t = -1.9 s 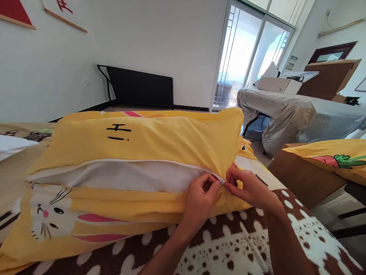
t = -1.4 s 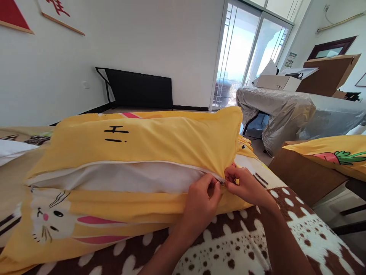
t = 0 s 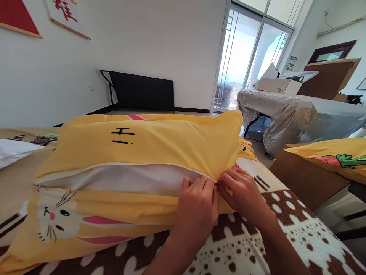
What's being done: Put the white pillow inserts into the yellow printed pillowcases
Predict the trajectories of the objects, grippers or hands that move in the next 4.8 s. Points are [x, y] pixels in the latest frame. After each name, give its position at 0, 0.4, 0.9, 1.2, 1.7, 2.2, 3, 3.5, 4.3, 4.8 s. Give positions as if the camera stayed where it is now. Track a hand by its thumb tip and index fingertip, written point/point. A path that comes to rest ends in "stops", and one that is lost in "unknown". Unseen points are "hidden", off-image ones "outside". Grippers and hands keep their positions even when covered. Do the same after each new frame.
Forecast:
pillow in yellow bunny pillowcase: [140, 178] [138, 179] [139, 180] [136, 179] [144, 177] [155, 185] [127, 194] [139, 189] [135, 191] [140, 189]
left hand: [212, 186]/[215, 195] [201, 182]/[206, 189] [197, 184]/[198, 194] [197, 185]/[196, 197] [182, 190]/[182, 202] [164, 206]/[169, 212] [146, 224]/[158, 227] [133, 216]/[138, 225] [114, 229]/[118, 243] [109, 211]/[118, 218]
right hand: [221, 182]/[222, 189] [224, 183]/[220, 186] [220, 184]/[213, 181] [204, 189]/[203, 194] [208, 194]/[196, 189] [209, 199]/[199, 201] [169, 211]/[160, 215] [168, 206]/[165, 217] [146, 217]/[139, 221] [156, 202]/[150, 212]

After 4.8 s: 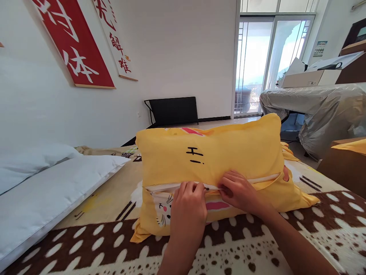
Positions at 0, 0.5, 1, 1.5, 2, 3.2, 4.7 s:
pillow in yellow bunny pillowcase: [213, 177] [215, 178] [215, 177] [217, 175] [218, 175] [221, 175] [223, 174]
left hand: [201, 190]/[205, 195] [184, 190]/[187, 200] [173, 191]/[176, 200] [164, 196]/[163, 206] [152, 194]/[152, 204] [154, 192]/[155, 198] [149, 193]/[148, 201]

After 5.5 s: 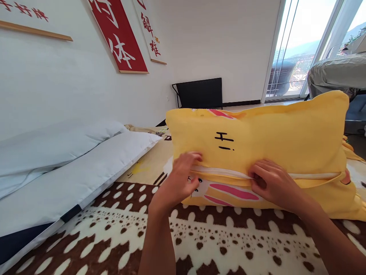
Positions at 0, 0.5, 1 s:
left hand: [193, 175]/[201, 164] [214, 163]/[215, 168] [212, 162]/[212, 168]
right hand: [256, 178]/[255, 183] [249, 176]/[250, 176] [258, 160]/[262, 168]

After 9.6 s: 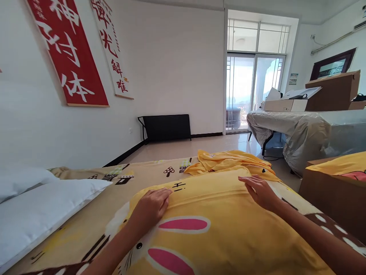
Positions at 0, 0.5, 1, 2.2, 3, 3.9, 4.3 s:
left hand: [172, 199]/[176, 195] [183, 214]/[189, 210] [147, 236]/[156, 215] [193, 209]/[202, 188] [157, 215]/[160, 199] [168, 210]/[177, 199] [182, 206]/[187, 191]
right hand: [244, 186]/[236, 182] [222, 204]/[220, 207] [259, 210]/[249, 201] [205, 206]/[194, 193] [247, 198]/[238, 185] [238, 187]/[229, 176] [226, 200]/[213, 186]

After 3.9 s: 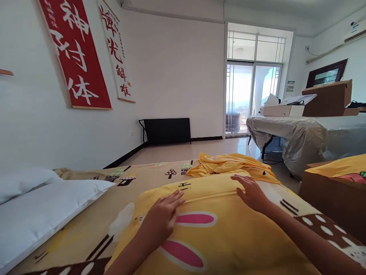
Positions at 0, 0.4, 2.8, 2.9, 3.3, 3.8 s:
pillow in yellow bunny pillowcase: [210, 218] [210, 218] [210, 218] [210, 218] [211, 231] [211, 251]
left hand: [175, 207]/[183, 198] [187, 205]/[192, 191] unknown
right hand: [241, 187]/[232, 177] [229, 201]/[216, 186] [313, 234]/[307, 228] [291, 212]/[285, 213] unknown

